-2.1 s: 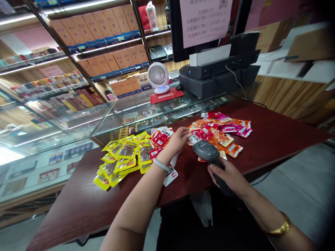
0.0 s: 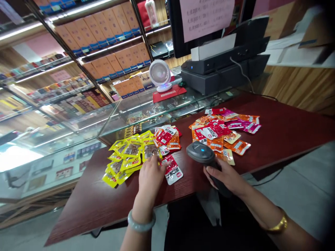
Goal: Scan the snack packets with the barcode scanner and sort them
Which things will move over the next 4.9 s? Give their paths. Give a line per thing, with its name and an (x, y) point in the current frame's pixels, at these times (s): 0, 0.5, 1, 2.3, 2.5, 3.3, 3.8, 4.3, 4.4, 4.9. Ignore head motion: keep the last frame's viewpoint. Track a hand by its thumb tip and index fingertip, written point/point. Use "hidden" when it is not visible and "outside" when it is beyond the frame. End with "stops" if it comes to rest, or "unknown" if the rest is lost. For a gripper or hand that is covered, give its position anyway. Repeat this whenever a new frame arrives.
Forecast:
gray handheld barcode scanner: (205, 158) (196, 164) (206, 157) (200, 153) (203, 154) (205, 150) (209, 147) (205, 150) (205, 150) (205, 146)
red and white snack packet: (172, 169) (175, 164) (186, 148) (198, 134) hidden hidden hidden hidden hidden hidden
red and white snack packet: (166, 135) (166, 135) (166, 135) (179, 133) (193, 123) (210, 134) hidden hidden hidden hidden
orange snack packet: (174, 142) (174, 142) (174, 142) hidden hidden (180, 140) (195, 129) (210, 135) stops
red and white snack packet: hidden hidden hidden hidden hidden (170, 134) (170, 134) (176, 133) (178, 132) (175, 136)
left hand: (169, 161)/(162, 161) (174, 166)/(168, 164) (184, 151)/(181, 147) (176, 130)/(175, 135) (184, 127)/(184, 127) (178, 148)/(172, 144) (189, 138)/(189, 132) (173, 138)/(169, 132) stops
right hand: (204, 167)/(206, 168) (196, 175)/(198, 175) (207, 166)/(208, 168) (199, 162)/(202, 163) (201, 161)/(203, 163) (204, 157)/(204, 159) (208, 154)/(207, 157) (205, 157)/(206, 160) (205, 156)/(205, 160) (205, 153)/(207, 158)

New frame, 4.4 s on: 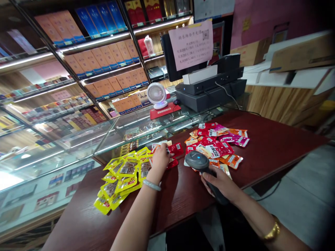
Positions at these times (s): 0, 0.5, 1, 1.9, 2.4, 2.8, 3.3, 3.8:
gray handheld barcode scanner: (201, 166) (201, 162) (202, 163) (194, 165) (201, 163) (197, 165) (187, 162) (188, 160)
red and white snack packet: (175, 149) (172, 153) (182, 148) (191, 141) hidden hidden hidden hidden
orange snack packet: hidden hidden (154, 163) (172, 156) (189, 145) (204, 151) stops
orange snack packet: hidden hidden (158, 151) (158, 151) (158, 151) (158, 151) (159, 156) (163, 160)
left hand: (171, 154)/(167, 148) (168, 154)/(166, 150) (180, 152)/(177, 148) (172, 161)/(167, 155) (185, 153)/(182, 144) (169, 154)/(168, 147) (166, 153)/(163, 145) (173, 150)/(172, 144)
right hand: (201, 172)/(203, 176) (201, 169)/(204, 174) (201, 169)/(204, 175) (193, 173)/(198, 177) (200, 170)/(202, 175) (197, 171)/(200, 175) (186, 167)/(187, 168) (188, 165)/(188, 167)

